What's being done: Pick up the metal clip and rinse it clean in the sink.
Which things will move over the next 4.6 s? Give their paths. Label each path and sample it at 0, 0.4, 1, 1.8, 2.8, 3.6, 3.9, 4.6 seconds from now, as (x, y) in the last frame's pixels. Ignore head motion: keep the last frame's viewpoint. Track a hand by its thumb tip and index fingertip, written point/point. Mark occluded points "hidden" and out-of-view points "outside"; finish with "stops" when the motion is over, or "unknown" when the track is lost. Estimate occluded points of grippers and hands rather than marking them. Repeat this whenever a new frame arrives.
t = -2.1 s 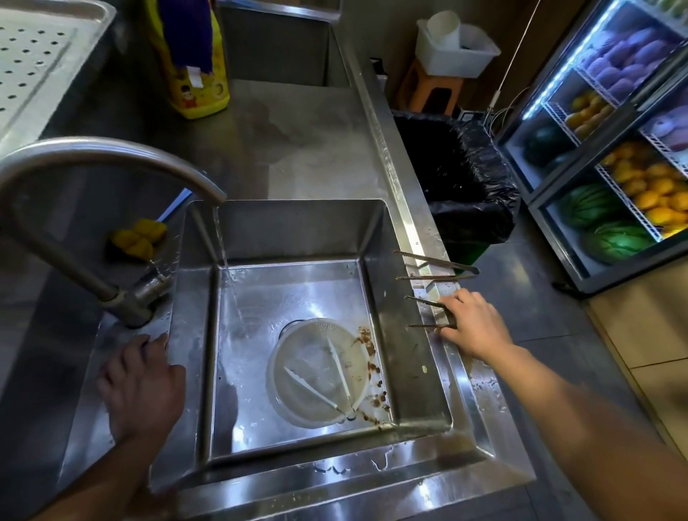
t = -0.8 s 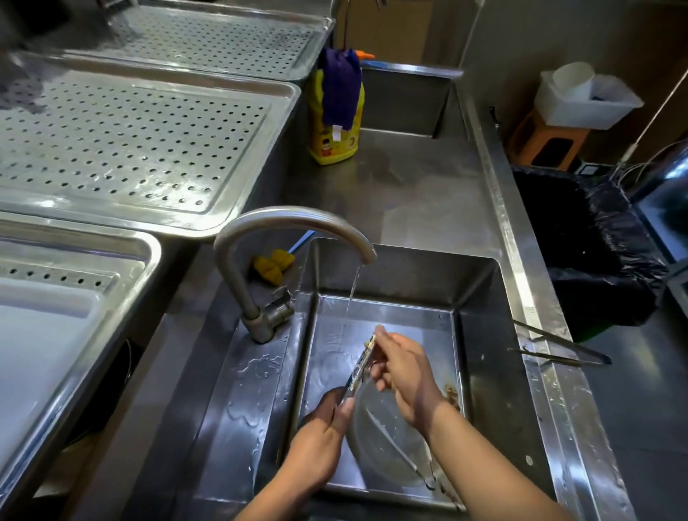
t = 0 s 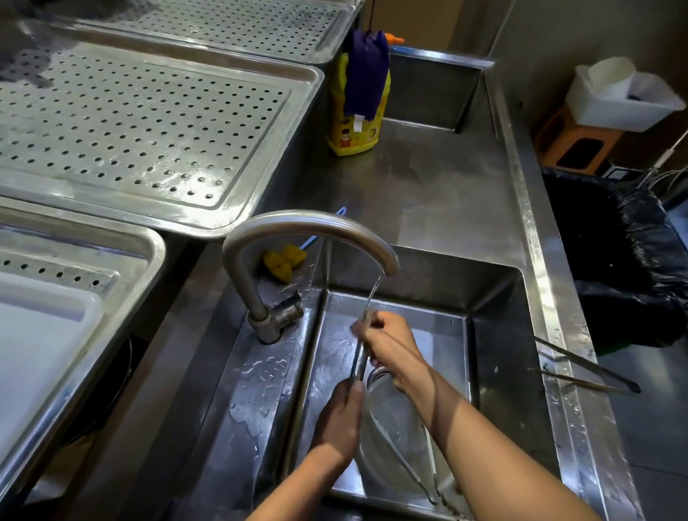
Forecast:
short metal tongs: (360, 352) (358, 339) (358, 329) (370, 325) (393, 333) (350, 334) (352, 331) (343, 331)
left hand: (363, 377)/(368, 387) (358, 366)/(366, 369) (352, 355)/(353, 376) (356, 330)/(372, 359) (379, 340)/(392, 358) (338, 331)/(347, 367) (355, 340)/(343, 365) (338, 365)/(342, 341)
right hand: (356, 327)/(357, 334) (348, 332)/(351, 334) (353, 324)/(355, 328) (377, 285)/(366, 305) (383, 332)/(382, 350) (363, 289)/(367, 306) (361, 297)/(367, 310) (362, 318)/(358, 302)

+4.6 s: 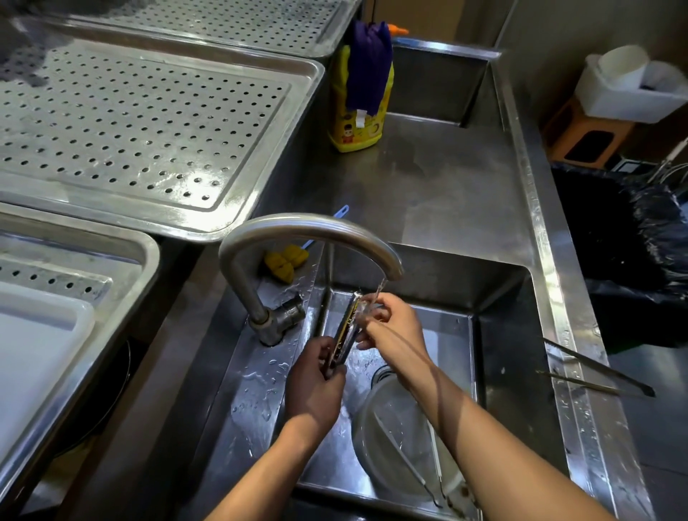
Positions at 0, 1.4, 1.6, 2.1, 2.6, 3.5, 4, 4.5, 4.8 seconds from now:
short metal tongs: (346, 334) (336, 348) (335, 346) (340, 360) (394, 328) (383, 354) (388, 356) (398, 360) (388, 359)
left hand: (341, 369)/(345, 344) (333, 376)/(336, 371) (331, 372)/(334, 364) (352, 360)/(348, 351) (385, 304)/(388, 314) (357, 318)/(366, 316) (364, 326)/(373, 333) (375, 333)/(386, 337) (363, 333)/(372, 332)
right hand: (366, 320)/(361, 304) (362, 323)/(351, 326) (357, 315)/(349, 322) (349, 335)/(346, 336) (396, 346)/(388, 336) (399, 358)/(392, 390) (401, 371)/(394, 364) (415, 373)/(407, 372) (409, 372)/(408, 364)

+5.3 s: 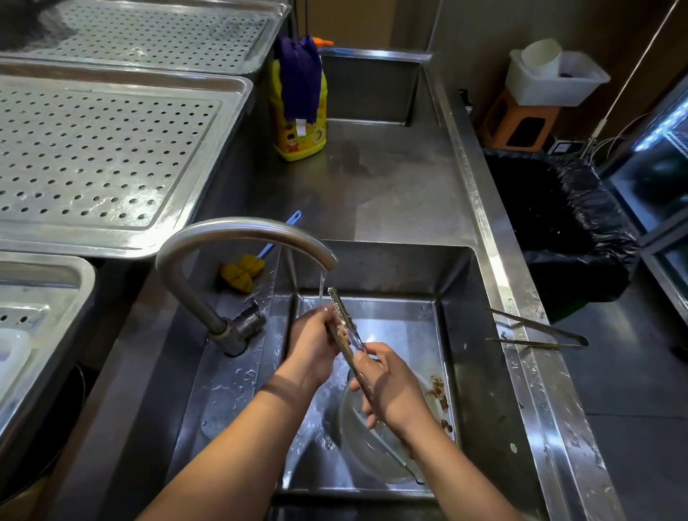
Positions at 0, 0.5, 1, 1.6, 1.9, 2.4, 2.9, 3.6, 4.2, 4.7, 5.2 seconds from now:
short metal tongs: (349, 339) (304, 314) (313, 310) (322, 302) (322, 297) (295, 314) (318, 318) (320, 302) (315, 317) (387, 397) (381, 417)
left hand: (335, 317)/(344, 312) (311, 273)/(307, 263) (325, 278)/(309, 276) (329, 280)/(342, 289) (317, 266)/(327, 271) (278, 274)/(309, 288) (325, 266)/(328, 269) (310, 254)/(332, 270) (253, 398)/(250, 373) (255, 394)/(251, 364) (254, 393)/(250, 362)
right hand: (356, 350)/(351, 351) (312, 313)/(303, 324) (307, 308)/(306, 296) (322, 287)/(321, 299) (314, 305)/(312, 321) (300, 300)/(277, 310) (311, 319)/(320, 303) (321, 284)/(310, 300) (312, 314)/(305, 307) (385, 414)/(392, 405) (389, 438)/(395, 421)

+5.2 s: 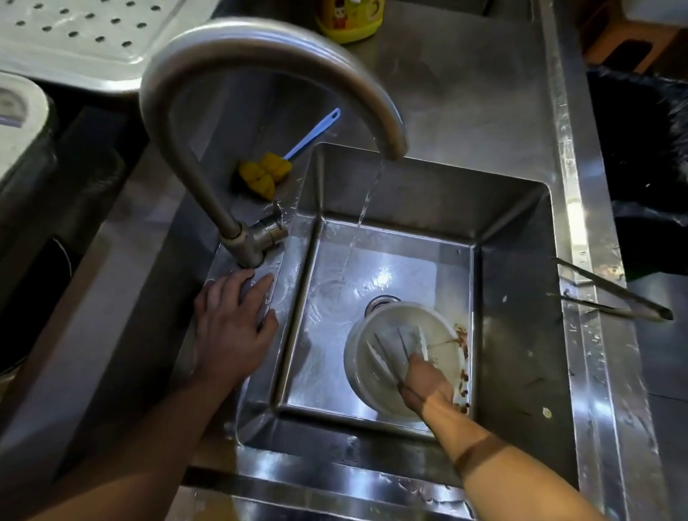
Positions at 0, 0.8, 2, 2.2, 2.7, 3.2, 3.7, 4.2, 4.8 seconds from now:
short metal tongs: (398, 357) (403, 372) stops
long metal tongs: (613, 295) (613, 295) (509, 297) (427, 312) (389, 308) (366, 277) (369, 258) (355, 263) (358, 258)
left hand: (268, 312)/(265, 278) (271, 316)/(261, 283) (294, 318)/(284, 289) (399, 353)/(393, 320) (374, 336)/(378, 335) (358, 284)/(375, 315) (368, 276)/(392, 295) (356, 274)/(368, 298) (354, 272)/(364, 290)
right hand: (404, 378)/(412, 363) (498, 325)/(503, 305) (485, 298)/(500, 305) (409, 307)/(417, 315) (423, 236)/(402, 273) (366, 250)/(358, 255) (368, 216)/(356, 245) (356, 222)/(346, 241) (354, 227)/(351, 238)

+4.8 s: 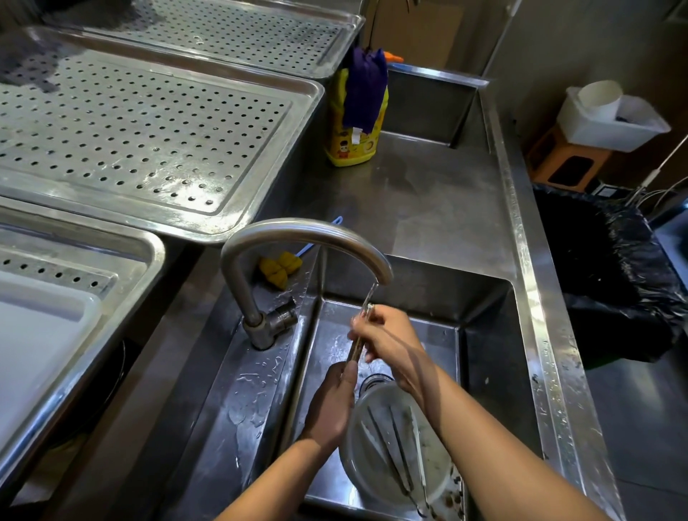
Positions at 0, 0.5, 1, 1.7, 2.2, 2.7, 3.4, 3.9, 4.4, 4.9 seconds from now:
long metal tongs: (357, 346) (360, 341) (363, 341) (396, 331) (372, 361) (392, 374) (392, 383) (399, 381) (395, 368) (389, 351)
left hand: (354, 358)/(361, 372) (355, 356)/(363, 380) (352, 332)/(376, 354) (379, 340)/(386, 342) (360, 339)/(361, 338) (362, 322)/(367, 340) (358, 332)/(369, 338) (364, 337)/(373, 334) (363, 330)/(370, 319) (375, 313)/(381, 322)
right hand: (354, 320)/(352, 329) (359, 306)/(352, 328) (361, 349)/(351, 342) (389, 335)/(381, 345) (369, 357)/(368, 376) (395, 368)/(393, 392) (396, 372)/(387, 395) (405, 372)/(396, 393) (399, 358)/(393, 378) (400, 340)/(386, 357)

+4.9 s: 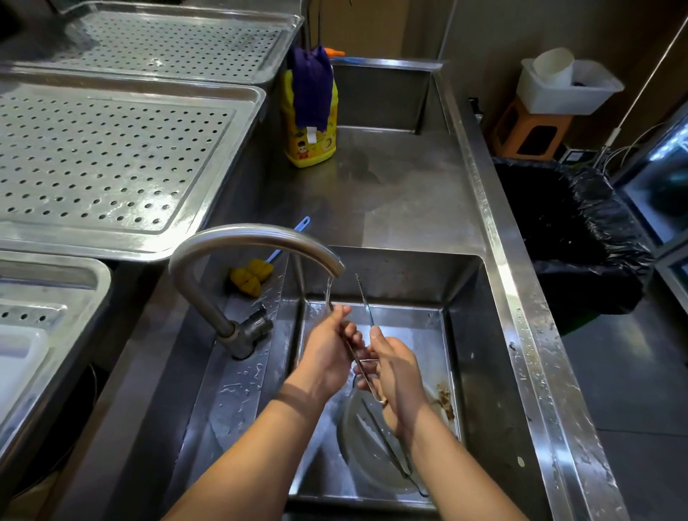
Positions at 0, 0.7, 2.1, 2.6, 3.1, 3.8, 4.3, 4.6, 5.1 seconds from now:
long metal tongs: (359, 342) (338, 341) (314, 355) (307, 323) (315, 330) (310, 331) (311, 326) (312, 348) (313, 330)
left hand: (345, 307)/(352, 315) (340, 316)/(348, 330) (332, 342)/(316, 324) (304, 351)/(306, 353) (305, 368)/(309, 366) (302, 368)/(306, 365) (313, 367)/(317, 360) (326, 358)/(318, 349) (316, 358)/(318, 343)
right hand: (370, 329)/(359, 347) (341, 343)/(336, 356) (330, 311)/(326, 313) (310, 335)/(307, 329) (328, 311)/(322, 317) (333, 303)/(325, 302) (327, 311)/(318, 315) (330, 302)/(322, 303) (331, 301)/(327, 311)

